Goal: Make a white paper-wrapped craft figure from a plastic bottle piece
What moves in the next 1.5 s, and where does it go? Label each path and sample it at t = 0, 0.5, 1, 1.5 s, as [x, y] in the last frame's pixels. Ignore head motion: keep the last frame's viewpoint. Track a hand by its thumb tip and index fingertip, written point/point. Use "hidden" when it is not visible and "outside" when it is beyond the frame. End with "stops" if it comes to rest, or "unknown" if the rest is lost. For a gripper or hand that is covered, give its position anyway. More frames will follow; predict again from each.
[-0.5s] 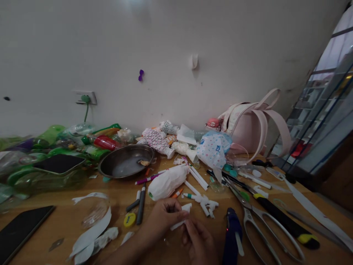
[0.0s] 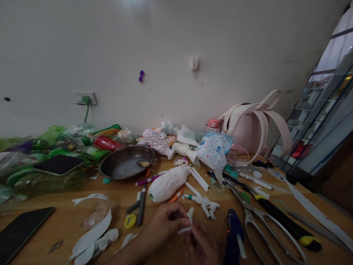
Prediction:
left hand: [193, 221]/[185, 222] [193, 218]/[186, 223] [190, 210]/[184, 222] [190, 208]/[185, 224]
right hand: [195, 226]/[191, 231] [192, 223]/[181, 238] [189, 222]/[189, 235] [191, 217]/[186, 228]

